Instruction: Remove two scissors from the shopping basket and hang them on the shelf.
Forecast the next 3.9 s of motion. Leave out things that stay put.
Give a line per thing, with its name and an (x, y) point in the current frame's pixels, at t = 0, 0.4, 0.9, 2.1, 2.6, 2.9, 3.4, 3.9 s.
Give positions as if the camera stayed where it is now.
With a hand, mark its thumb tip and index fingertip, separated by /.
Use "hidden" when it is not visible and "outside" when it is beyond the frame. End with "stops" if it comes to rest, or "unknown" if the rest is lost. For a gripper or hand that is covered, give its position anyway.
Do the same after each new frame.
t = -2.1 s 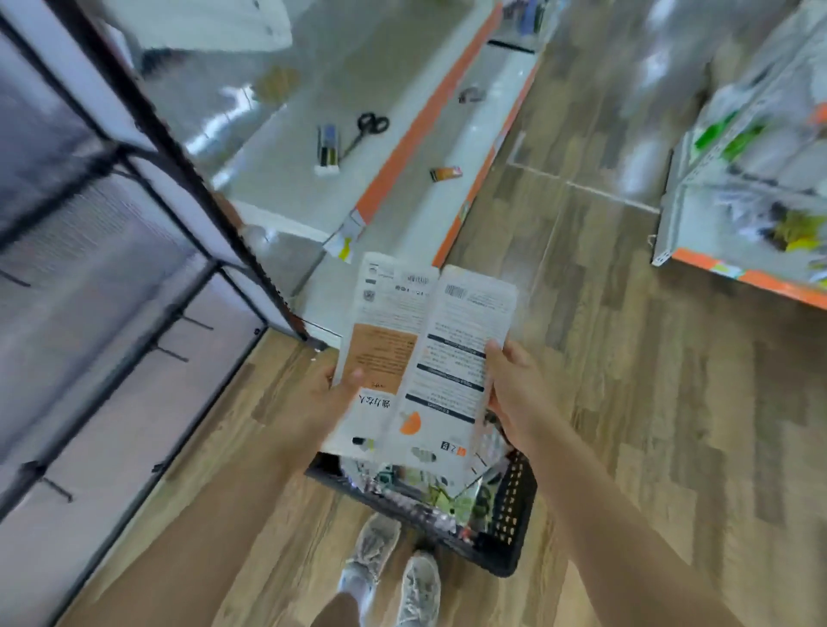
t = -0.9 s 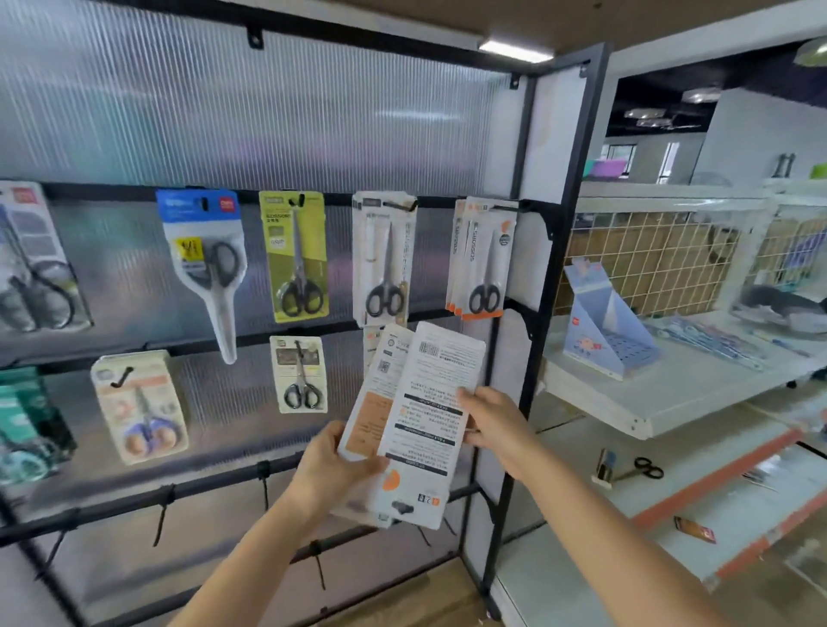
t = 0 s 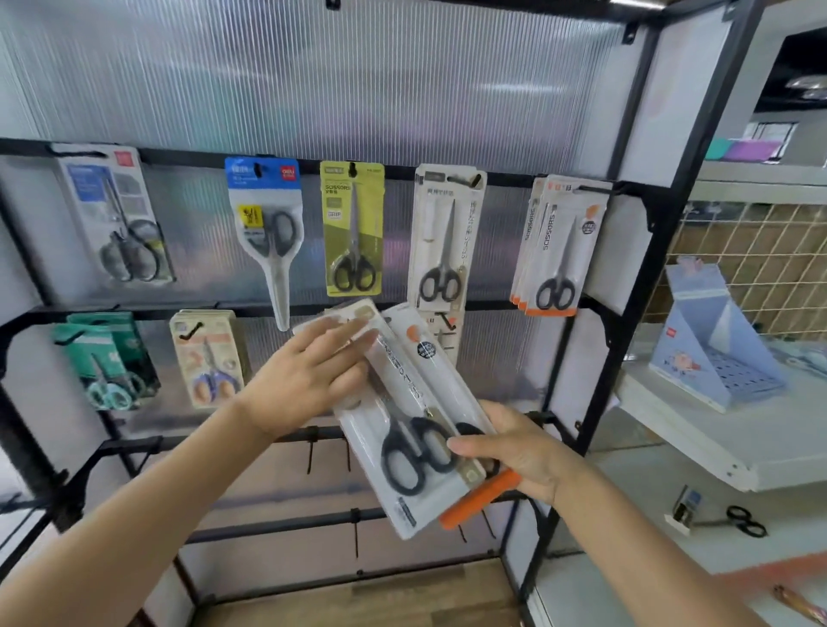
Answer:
white and beige scissors pack: (385, 420) (394, 397) (456, 374) (479, 267) (468, 253) (466, 248) stops
white and orange scissors pack: (446, 394) (452, 356) (514, 362) (596, 257) (613, 252) (621, 252) (612, 266) (590, 258)
left hand: (354, 361)/(359, 360) (346, 380)/(327, 334) (458, 391)/(447, 389) (485, 284)/(474, 263) (468, 275)/(460, 262) (467, 275)/(462, 262) (465, 274)/(461, 261) (454, 254)/(458, 267)
right hand: (445, 454)/(429, 417) (446, 419)/(448, 394) (498, 387)/(489, 377) (609, 222)/(604, 222) (623, 215)/(617, 214) (632, 213)/(625, 215) (619, 234)/(610, 237) (595, 237)/(585, 242)

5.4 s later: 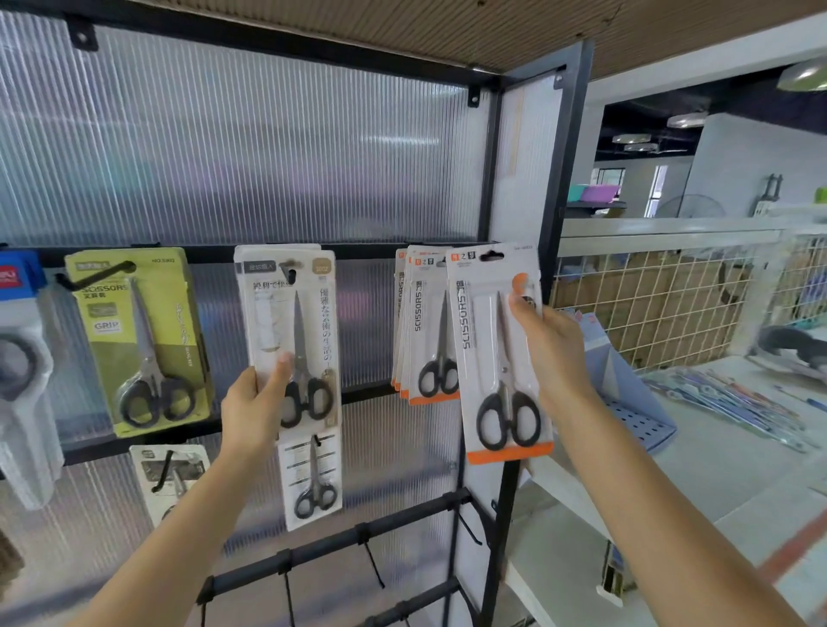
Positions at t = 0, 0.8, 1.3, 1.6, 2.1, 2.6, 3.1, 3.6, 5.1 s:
white and orange scissors pack: (500, 353) (467, 343) (445, 325) stops
left hand: (287, 351)/(271, 391) (282, 354)/(262, 392) (270, 364)/(246, 397) (269, 417)/(250, 448) (469, 547)/(464, 521) outside outside outside outside
right hand: (512, 296)/(503, 312) (472, 294)/(464, 312) (462, 298)/(472, 318) (475, 342)/(489, 340) (515, 534)/(534, 484) outside outside outside outside

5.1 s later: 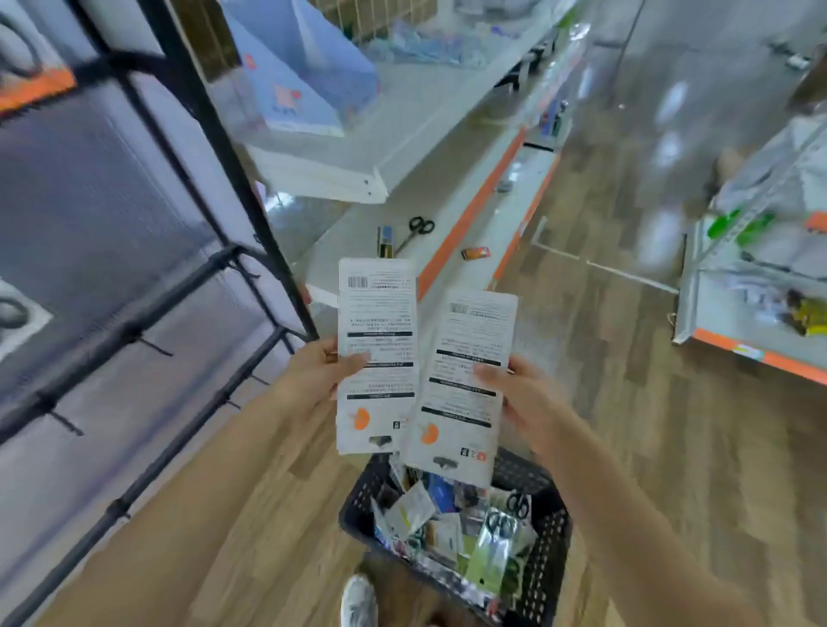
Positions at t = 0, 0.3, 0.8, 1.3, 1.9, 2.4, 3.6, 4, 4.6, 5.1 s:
white and orange scissors pack: (377, 356) (157, 336) outside outside outside outside outside outside outside outside
white and orange scissors pack: (461, 385) (252, 333) outside outside outside outside hidden hidden hidden hidden
left hand: (366, 362)/(374, 353) (157, 341)/(177, 323) outside outside outside outside outside outside outside outside
right hand: (473, 375)/(466, 360) (284, 302)/(270, 288) (116, 224)/(91, 254) (5, 212)/outside outside outside outside outside outside outside

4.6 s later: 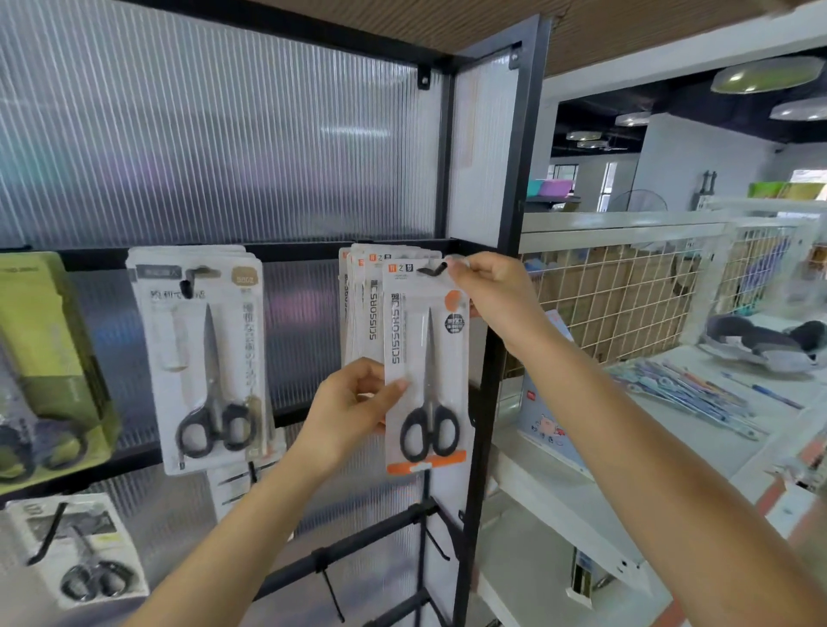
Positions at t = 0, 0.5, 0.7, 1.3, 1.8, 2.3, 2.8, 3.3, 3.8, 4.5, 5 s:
white and orange scissors pack: (426, 365) (401, 339) stops
left hand: (400, 379)/(389, 387) (376, 357)/(364, 368) (371, 363)/(355, 371) (525, 610)/(508, 572) outside outside outside outside outside outside outside
right hand: (448, 259)/(451, 280) (426, 264)/(435, 259) (445, 276)/(450, 273) (553, 567)/(567, 523) outside outside outside outside outside outside outside

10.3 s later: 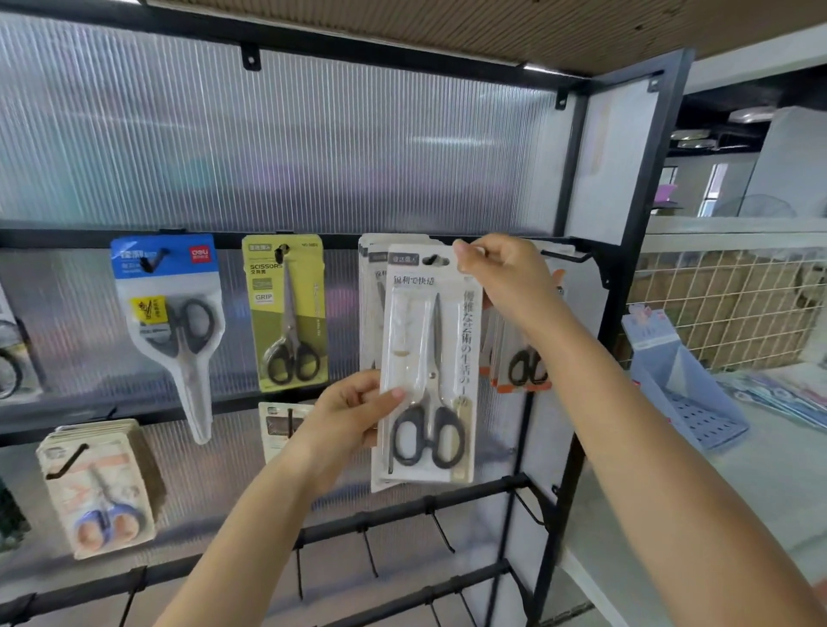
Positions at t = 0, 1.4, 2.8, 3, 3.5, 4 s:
white and beige scissors pack: (430, 365) (397, 322) hidden hidden hidden hidden
left hand: (402, 391)/(418, 384) (398, 361)/(378, 382) outside outside outside outside
right hand: (456, 240)/(452, 265) (474, 299)/(488, 286) outside outside outside outside

